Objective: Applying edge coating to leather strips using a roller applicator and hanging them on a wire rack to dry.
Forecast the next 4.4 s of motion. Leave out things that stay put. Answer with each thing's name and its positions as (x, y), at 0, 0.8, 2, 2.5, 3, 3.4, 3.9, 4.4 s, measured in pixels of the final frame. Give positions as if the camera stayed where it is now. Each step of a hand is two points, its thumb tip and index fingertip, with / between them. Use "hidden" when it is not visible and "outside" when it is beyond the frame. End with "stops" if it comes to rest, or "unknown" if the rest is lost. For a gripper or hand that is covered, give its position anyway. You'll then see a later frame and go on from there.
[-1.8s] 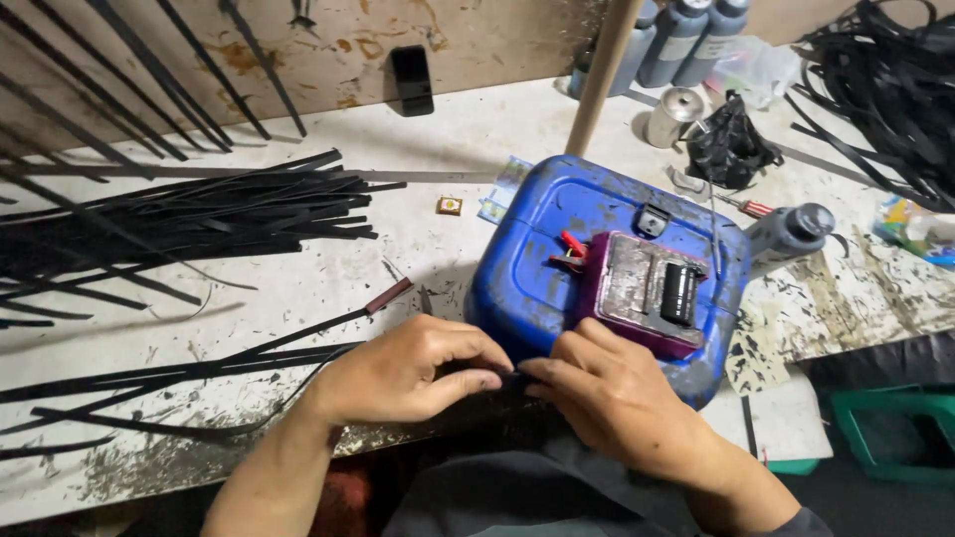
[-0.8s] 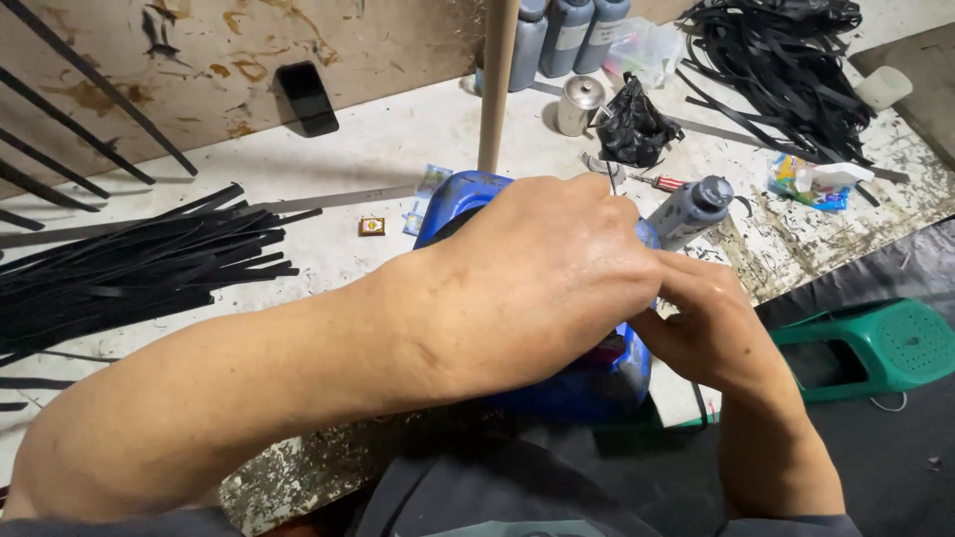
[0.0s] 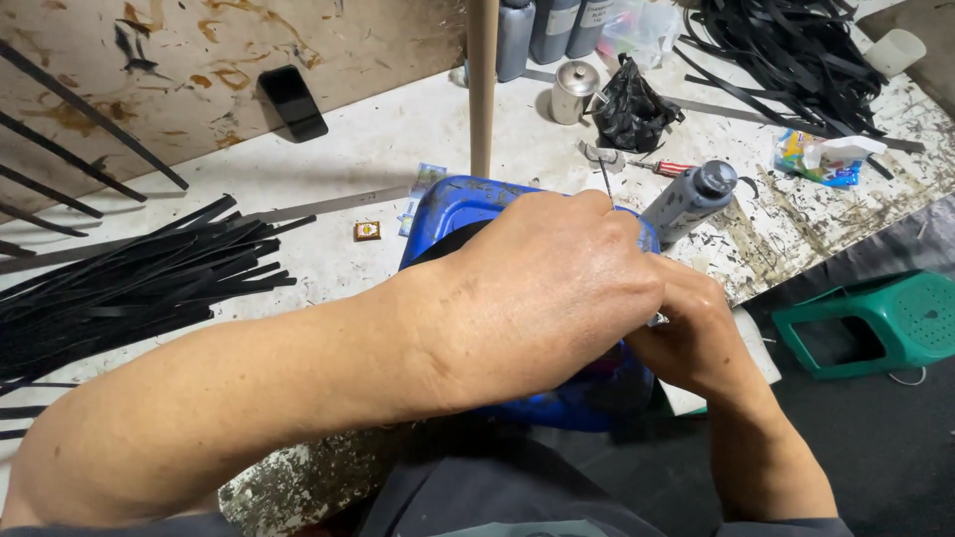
black leather strip: (448, 245) (430, 265) (557, 304) (594, 305) stops
left hand: (590, 295)/(594, 320) (598, 300)/(594, 321) (507, 306)/(522, 298) (547, 315)/(550, 310) (570, 311)/(577, 308) (570, 306)/(573, 308) stops
right hand: (628, 296)/(627, 310) (629, 297)/(625, 294) (604, 311)/(602, 303) (637, 317)/(639, 312) (602, 306)/(601, 300) (635, 310)/(636, 309) (609, 304)/(614, 306) (609, 306)/(613, 305)

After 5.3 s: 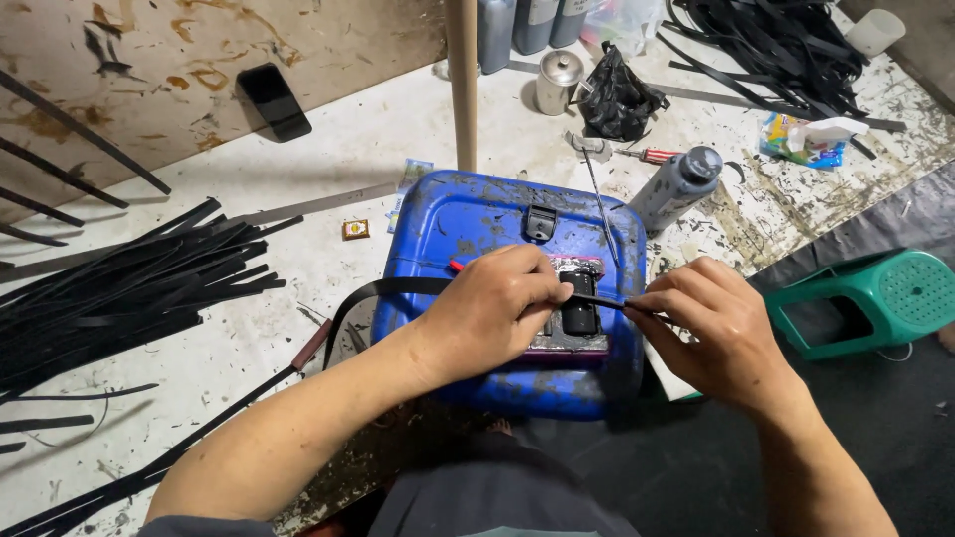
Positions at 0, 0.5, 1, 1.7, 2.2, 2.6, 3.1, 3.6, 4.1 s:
left hand: (550, 296)/(558, 306) (554, 300)/(560, 304) (556, 300)/(567, 295) (556, 300)/(571, 291) (551, 294)/(563, 297) (552, 295)/(565, 297) (553, 299)/(573, 289) (558, 297)/(572, 288) (565, 295)/(566, 293)
right hand: (630, 306)/(635, 307) (634, 308)/(636, 306) (622, 308)/(627, 305) (626, 309)/(637, 304) (641, 307)/(645, 309) (608, 298)/(610, 299) (600, 302)/(600, 292) (625, 307)/(627, 300) (637, 315)/(648, 313)

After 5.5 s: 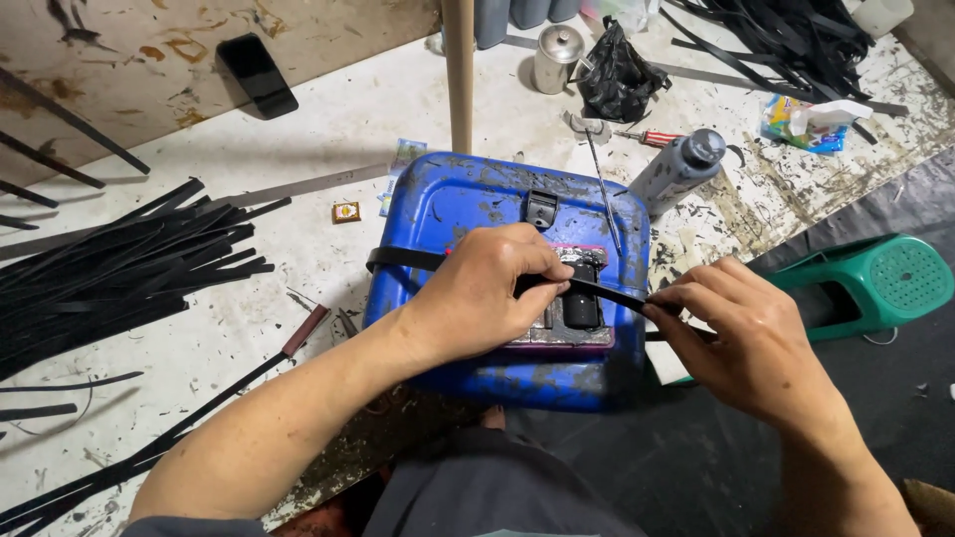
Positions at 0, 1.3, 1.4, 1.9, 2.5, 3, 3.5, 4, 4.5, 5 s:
left hand: (563, 285)/(569, 279) (564, 282)/(570, 279) (571, 280)/(576, 277) (571, 281)/(587, 273) (577, 279)/(588, 277) (572, 278)/(586, 275) (580, 277)/(588, 274) (559, 275)/(568, 274) (569, 281)/(577, 283) (569, 280)/(576, 281)
right hand: (645, 310)/(657, 307) (649, 321)/(663, 317) (654, 323)/(670, 322) (657, 325)/(673, 322) (640, 311)/(649, 297) (674, 323)/(683, 323) (630, 297)/(639, 290) (615, 292)/(624, 289) (654, 303)/(657, 305) (639, 295)/(645, 296)

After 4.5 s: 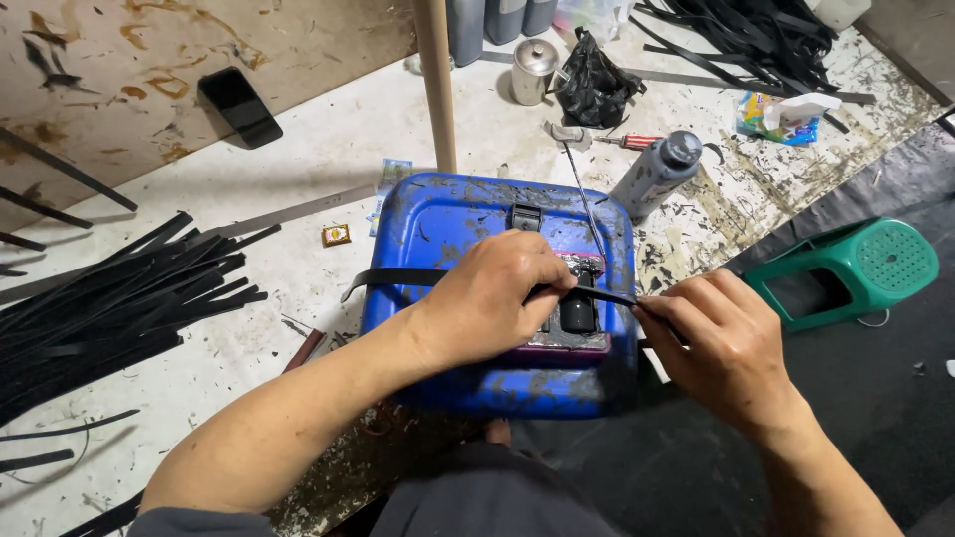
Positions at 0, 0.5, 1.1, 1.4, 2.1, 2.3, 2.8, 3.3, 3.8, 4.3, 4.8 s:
right hand: (641, 306)/(643, 307) (626, 299)/(631, 300) (618, 302)/(624, 296) (634, 310)/(642, 302) (621, 297)/(621, 294) (616, 295)/(620, 293) (610, 291)/(612, 292) (630, 305)/(633, 304) (642, 314)/(652, 311) (635, 304)/(641, 302) (608, 293)/(611, 290)

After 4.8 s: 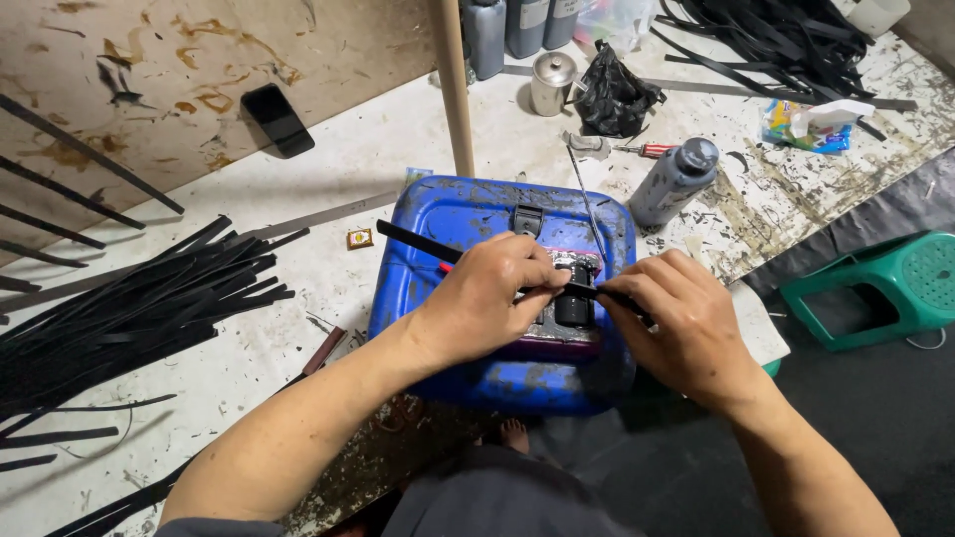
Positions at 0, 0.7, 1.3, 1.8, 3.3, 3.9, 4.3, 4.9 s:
black leather strip: (583, 291) (586, 292) (584, 291) (576, 290) (623, 298) (650, 297) (655, 290) (653, 284)
left hand: (555, 288)/(563, 287) (551, 288)/(562, 288) (549, 290)/(559, 289) (544, 286)/(556, 289) (544, 290)/(572, 306) (592, 276)/(595, 285) (600, 275)/(608, 281) (610, 282)/(612, 277)
right hand: (604, 292)/(607, 288) (616, 296)/(618, 296) (610, 294)/(612, 295) (604, 291)/(604, 290) (654, 304)/(664, 304) (690, 308)/(697, 303) (697, 300)/(706, 296) (693, 292)/(709, 300)

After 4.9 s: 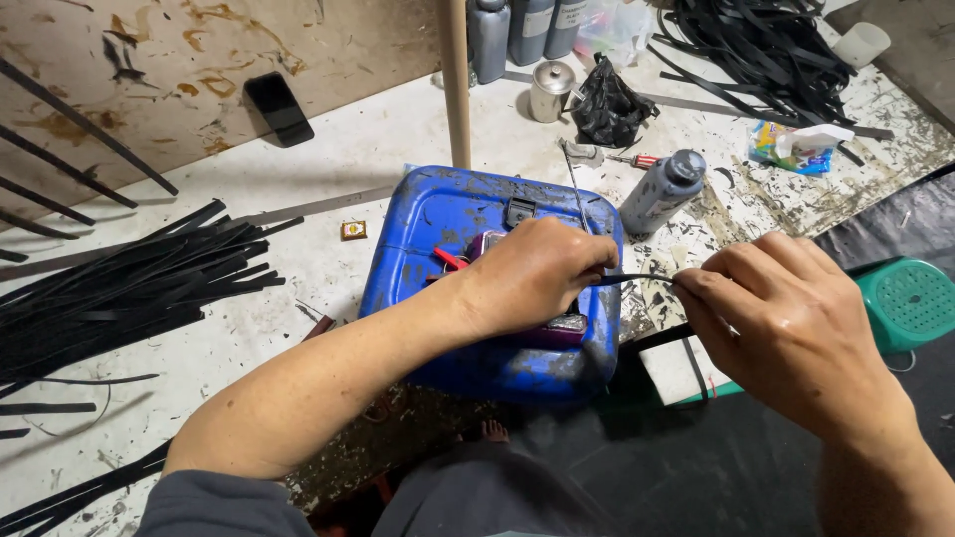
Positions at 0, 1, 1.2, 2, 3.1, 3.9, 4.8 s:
black leather strip: (639, 276) (648, 344) (622, 386) outside outside outside outside
left hand: (598, 274)/(600, 269) (639, 350)/(613, 359) (603, 384)/(588, 390) outside outside outside outside
right hand: (675, 283)/(689, 290) (683, 374)/(700, 377) (641, 408)/(656, 407) outside outside (619, 205)/(629, 211) (568, 188)/(592, 172)

